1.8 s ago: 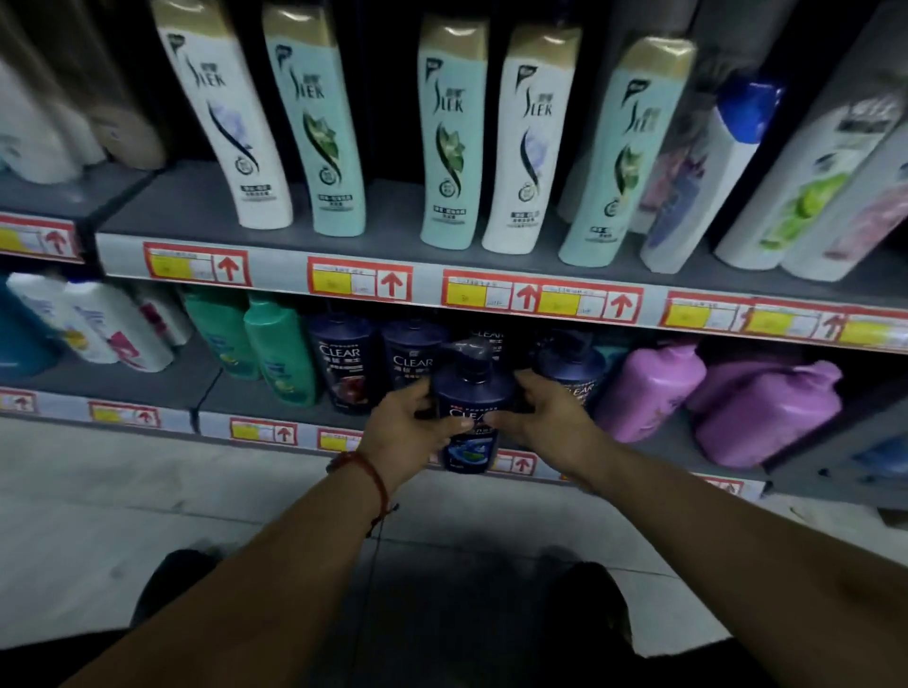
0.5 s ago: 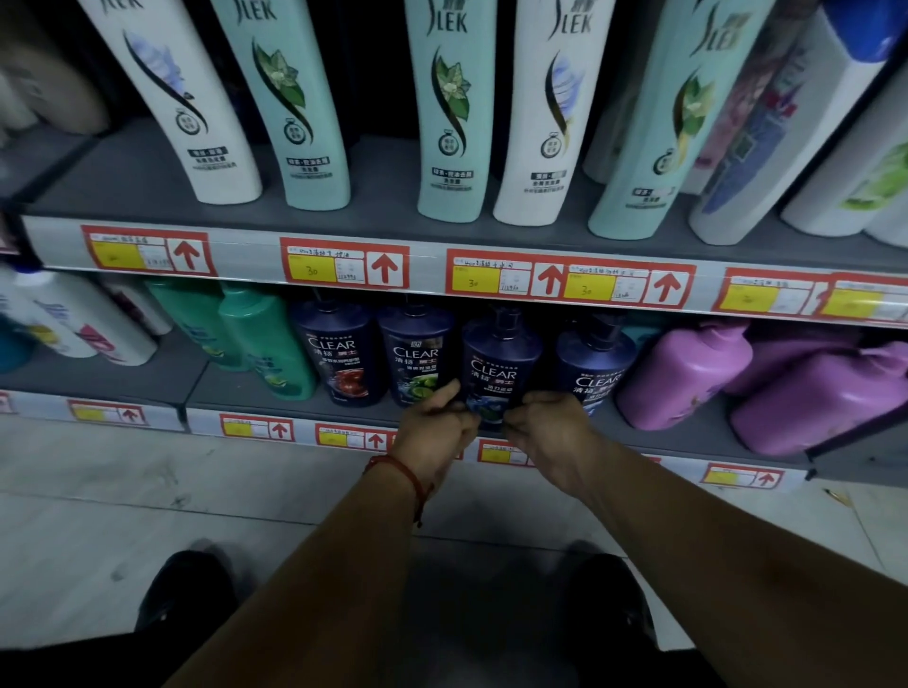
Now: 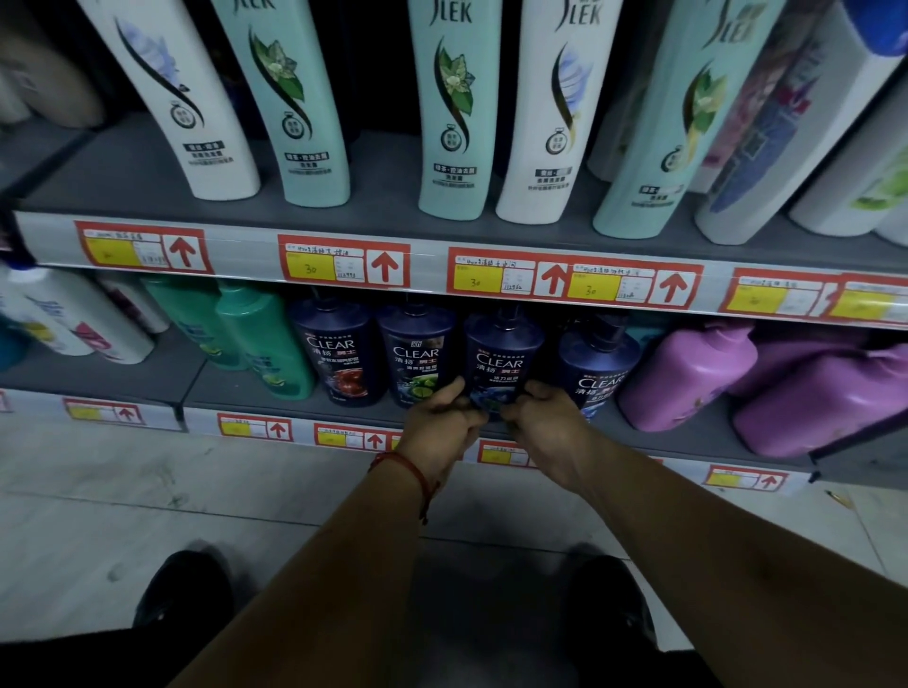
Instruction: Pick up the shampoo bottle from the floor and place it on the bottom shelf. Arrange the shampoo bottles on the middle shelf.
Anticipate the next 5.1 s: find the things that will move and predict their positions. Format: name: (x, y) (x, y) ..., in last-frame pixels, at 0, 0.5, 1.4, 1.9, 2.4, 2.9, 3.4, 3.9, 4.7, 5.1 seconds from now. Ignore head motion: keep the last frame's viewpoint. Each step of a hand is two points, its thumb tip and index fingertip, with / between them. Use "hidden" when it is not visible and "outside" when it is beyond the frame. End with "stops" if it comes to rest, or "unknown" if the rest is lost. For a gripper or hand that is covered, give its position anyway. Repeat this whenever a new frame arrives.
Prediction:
dark blue Clear pump bottle: (596, 366) (602, 382) (601, 371) (605, 370) (715, 524) (715, 524) hidden hidden hidden hidden
white Slek bottle with gold cap: (173, 78) (173, 78) (173, 78) (173, 78) (173, 78) (173, 78) (173, 78) (182, 57) (188, 72) (176, 82)
green Slek bottle with gold cap: (284, 82) (284, 82) (284, 82) (284, 82) (284, 82) (284, 82) (284, 82) (293, 65) (300, 68) (300, 72)
left hand: (485, 417)/(467, 380) (563, 437)/(551, 406) (551, 453)/(557, 418) (540, 431)/(543, 412) (514, 448)/(491, 389) (286, 242)/(233, 120) (213, 190)/(166, 142) (209, 136)/(170, 81) (219, 121)/(189, 114) (203, 137)/(186, 116)
right hand: (492, 417)/(490, 393) (612, 434)/(621, 404) (579, 448)/(571, 425) (574, 434)/(572, 423) (547, 450)/(548, 392) (317, 211)/(346, 42) (284, 163)/(350, 91) (280, 135)/(323, 93) (286, 134)/(307, 107) (290, 139)/(309, 114)

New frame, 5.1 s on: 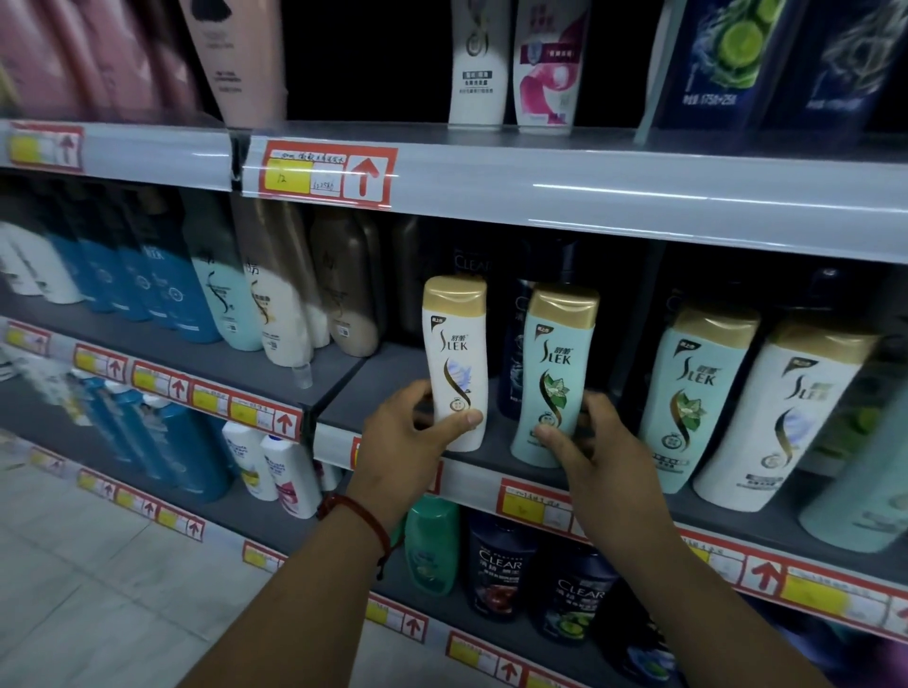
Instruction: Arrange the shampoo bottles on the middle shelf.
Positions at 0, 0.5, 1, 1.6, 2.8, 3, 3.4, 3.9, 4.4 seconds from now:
white Slek bottle with gold cap: (455, 362) (462, 364) (470, 363) (455, 362) (411, 427) (262, 92) outside outside outside
green Slek bottle with gold cap: (553, 376) (548, 374) (543, 372) (564, 365) (817, 485) hidden outside outside outside
left hand: (476, 410)/(462, 390) (481, 419)/(466, 394) (486, 418)/(472, 390) (482, 418)/(468, 398) (471, 487)/(446, 430) (382, 298)/(365, 255) outside (362, 47)/(325, 45) (479, 64)/(480, 51)
right hand: (539, 422)/(553, 403) (535, 420)/(549, 397) (531, 417)/(544, 393) (541, 426)/(557, 395) (663, 521)/(672, 457) (607, 286)/(618, 230) outside (397, 44)/(421, 41) (522, 62)/(563, 53)

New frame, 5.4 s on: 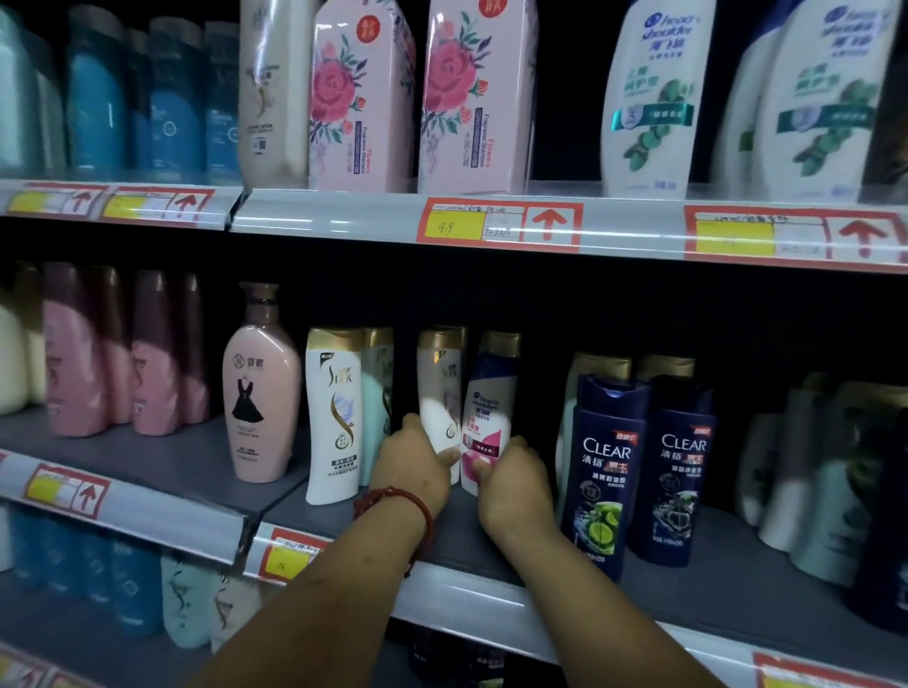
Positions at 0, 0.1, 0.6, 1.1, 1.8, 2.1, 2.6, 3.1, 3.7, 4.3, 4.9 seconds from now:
white Slek bottle with gold cap: (335, 414) (335, 414) (335, 414) (335, 414) (335, 414) (335, 414) (335, 414) (335, 414) (335, 414) (304, 395) (232, 367)
green Slek bottle with gold cap: (376, 397) (376, 397) (376, 397) (376, 397) (378, 349) (427, 408) (486, 407) (489, 410) stops
white Slek bottle with gold cap: (440, 403) (437, 410) (370, 430) (316, 427) (332, 427) (332, 426) (331, 426) (334, 427) (336, 424) (359, 426) (309, 407)
white and pink Head & Shoulders bottle: (488, 423) (487, 427) (425, 443) (381, 441) (384, 443) (384, 443) (384, 443) (384, 443) (384, 439) (413, 434) (368, 424)
left hand: (454, 446)/(423, 434) (449, 455)/(418, 440) (376, 493)/(365, 462) (340, 481)/(323, 461) (343, 491)/(324, 469) (340, 492)/(324, 473) (334, 492)/(323, 472) (331, 486)/(325, 473) (340, 486)/(316, 475) (372, 472)/(355, 444) (334, 454)/(311, 429)
right hand: (482, 461)/(504, 453) (476, 461)/(501, 457) (409, 479)/(428, 470) (375, 500)/(385, 480) (377, 448)/(378, 425) (412, 452)/(425, 443) (482, 448)/(507, 444) (478, 478)/(505, 462) (358, 471)/(392, 453) (408, 462)/(421, 454) (361, 451)/(382, 446)

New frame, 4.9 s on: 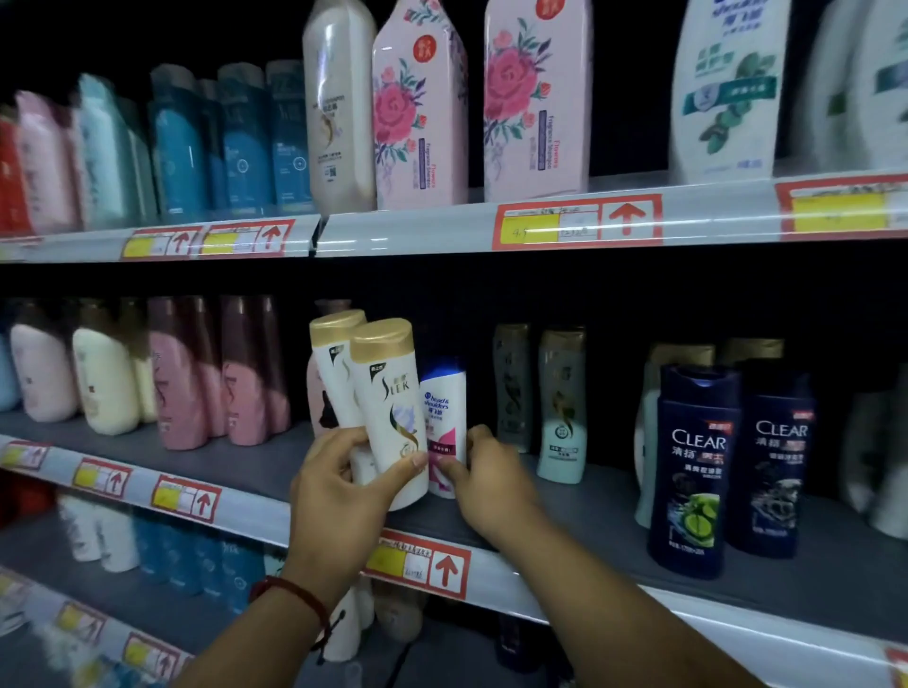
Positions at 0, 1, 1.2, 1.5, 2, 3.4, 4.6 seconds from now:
white Slek bottle with gold cap: (338, 383) outside outside outside outside outside outside
white Slek bottle with gold cap: (392, 413) outside outside outside outside outside outside
left hand: (423, 457)/(398, 434) outside outside outside outside outside outside
right hand: (440, 451)/(459, 446) outside outside outside outside outside outside

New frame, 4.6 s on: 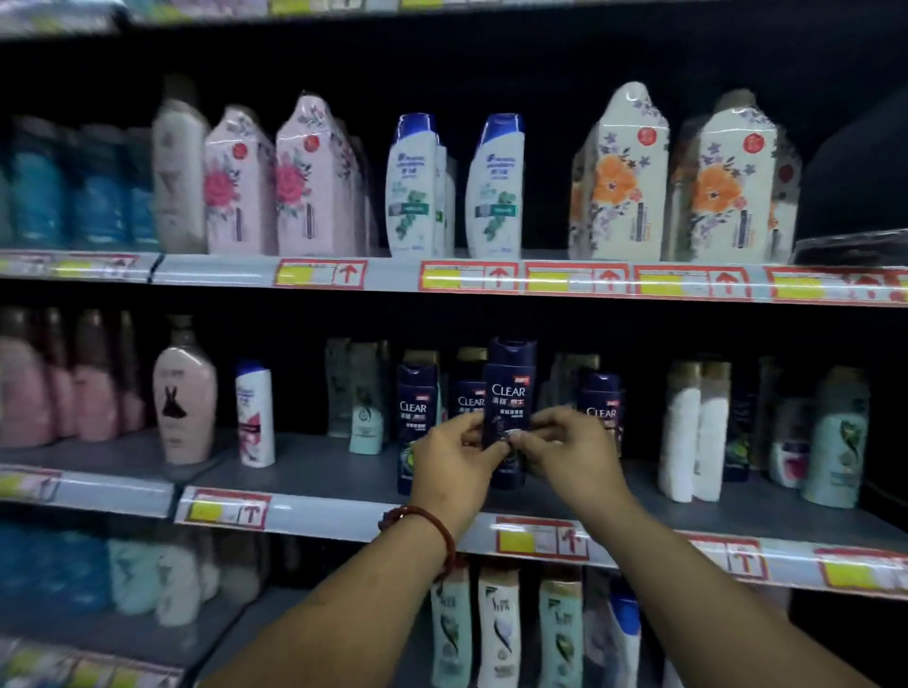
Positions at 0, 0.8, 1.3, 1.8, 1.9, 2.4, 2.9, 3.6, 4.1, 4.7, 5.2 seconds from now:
green Slek bottle with gold cap: (424, 360) (424, 360) (424, 360) (425, 393) (427, 391) (407, 403) (378, 419) (332, 406) (328, 399) stops
white Slek bottle with gold cap: (472, 355) (472, 355) (472, 355) (474, 385) (475, 383) (496, 391) (510, 417) (495, 411) (470, 383) stops
left hand: (507, 442)/(500, 413) (483, 464)/(470, 437) (398, 403)/(401, 396) (400, 457)/(403, 441) (401, 460)/(408, 443) (409, 459)/(409, 449) (381, 468)/(366, 470) (321, 448)/(317, 437) (343, 446)/(310, 441) (305, 448)/(305, 443) (312, 447)/(318, 436)
right hand: (508, 431)/(522, 422) (501, 468)/(510, 436) (516, 432)/(524, 407) (495, 450)/(498, 438) (495, 453)/(494, 441) (500, 451)/(503, 449) (506, 460)/(523, 450) (501, 459)/(507, 453) (502, 451)/(521, 433) (330, 421)/(327, 431) (326, 411)/(314, 436)

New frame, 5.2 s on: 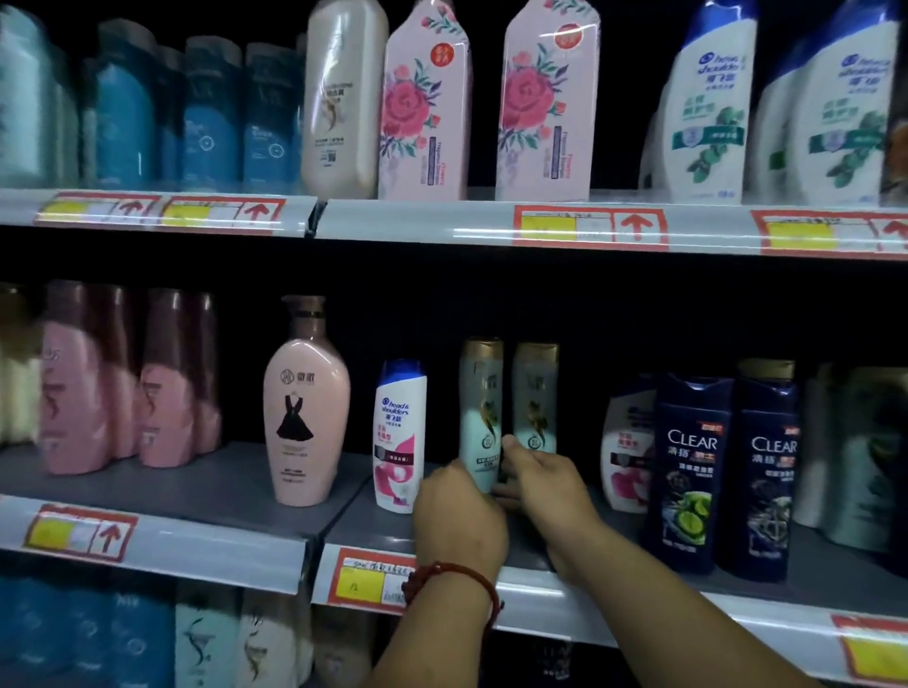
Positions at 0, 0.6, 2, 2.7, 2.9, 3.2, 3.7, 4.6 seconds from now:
navy Clear bottle with lime picture: (688, 472) (688, 472) (688, 472) (688, 472) (688, 472) (688, 472) (664, 454) (595, 442)
navy Clear bottle with charcoal picture: (762, 479) (762, 479) (762, 479) (762, 479) (762, 479) (762, 479) (749, 472) (652, 461)
left hand: (477, 484)/(476, 467) (498, 482)/(477, 472) (484, 487)/(483, 459) (523, 514)/(510, 455) (648, 528)/(604, 451) (869, 568)/(819, 523) (736, 529)/(662, 453) (693, 503)/(674, 505)
right hand: (500, 435)/(485, 469) (505, 434)/(489, 464) (549, 467)/(540, 483) (599, 522)/(565, 456) (706, 543)/(675, 472) outside (789, 525)/(786, 496) (755, 475)/(763, 479)

